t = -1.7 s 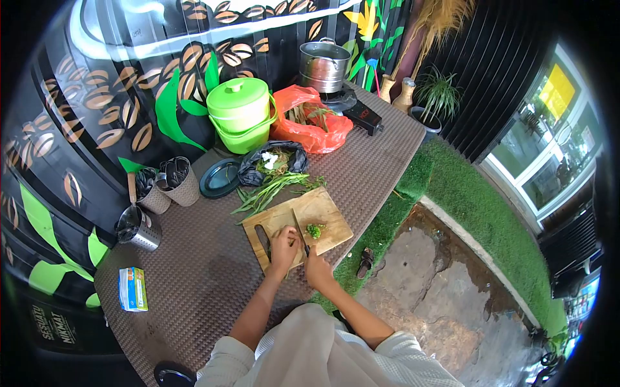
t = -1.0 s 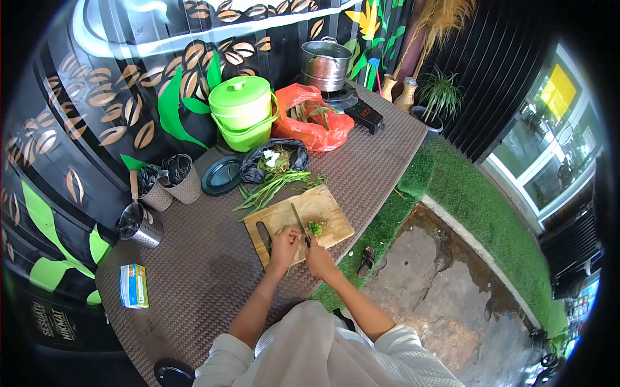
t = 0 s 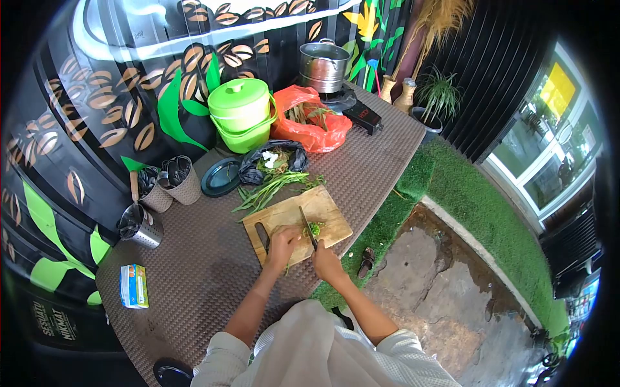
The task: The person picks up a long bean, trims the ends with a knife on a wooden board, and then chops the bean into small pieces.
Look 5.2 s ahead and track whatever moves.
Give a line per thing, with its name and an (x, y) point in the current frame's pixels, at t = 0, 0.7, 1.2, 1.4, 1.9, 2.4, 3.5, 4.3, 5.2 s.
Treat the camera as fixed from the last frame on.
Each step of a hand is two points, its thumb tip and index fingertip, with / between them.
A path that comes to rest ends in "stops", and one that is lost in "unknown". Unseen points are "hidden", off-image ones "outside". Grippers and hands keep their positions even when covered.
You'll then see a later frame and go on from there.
green long bean pieces: (298, 236) (302, 236) (301, 236) (301, 236) (301, 238) (301, 238) (288, 263) (281, 249) (295, 235)
left hand: (299, 236)/(298, 227) (302, 234)/(303, 232) (302, 234)/(303, 232) (302, 234)/(303, 232) (301, 235)/(301, 232) (300, 234)/(300, 232) (289, 269)/(294, 263) (288, 224)/(286, 219) (299, 231)/(300, 228)

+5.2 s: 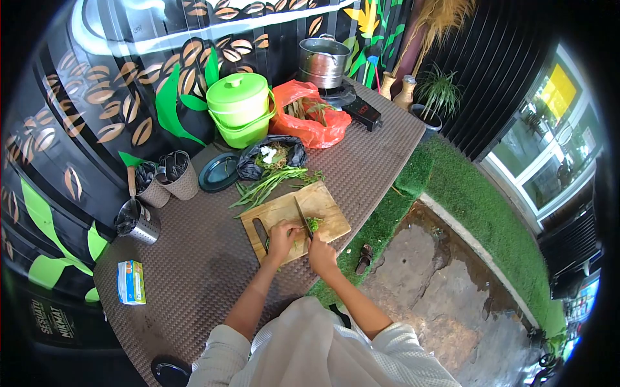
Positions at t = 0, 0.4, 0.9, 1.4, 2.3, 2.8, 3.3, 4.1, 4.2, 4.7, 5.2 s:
right hand: (308, 239)/(317, 238) (306, 236)/(316, 233) (302, 242)/(313, 237) (305, 239)/(315, 234) (304, 242)/(314, 237) (305, 243)/(313, 236) (303, 237)/(311, 234) (300, 236)/(308, 229) (301, 236)/(309, 229) (299, 241)/(308, 235) (311, 240)/(320, 236)

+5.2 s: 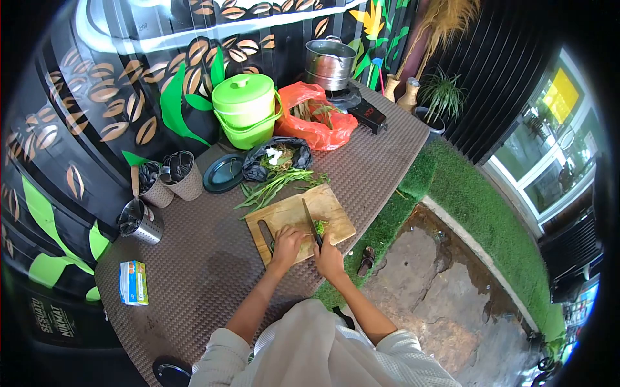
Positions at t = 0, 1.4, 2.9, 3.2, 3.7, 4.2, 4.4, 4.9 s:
right hand: (316, 243)/(325, 239) (311, 249)/(320, 245) (310, 242)/(317, 238) (306, 251)/(314, 245) (307, 249)/(314, 243) (315, 249)/(323, 244) (310, 253)/(318, 248) (310, 250)/(318, 246)

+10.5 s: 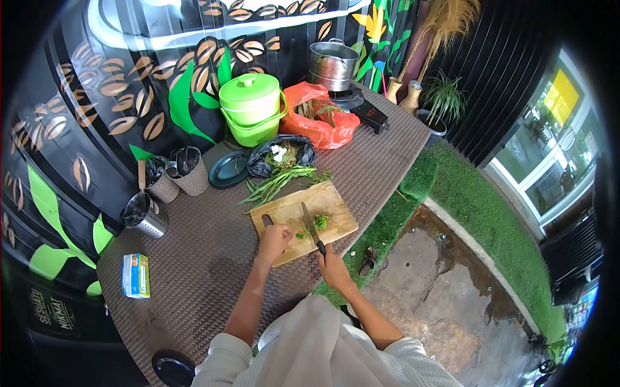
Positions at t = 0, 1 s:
left hand: (293, 235)/(291, 232) (294, 223)/(296, 219)

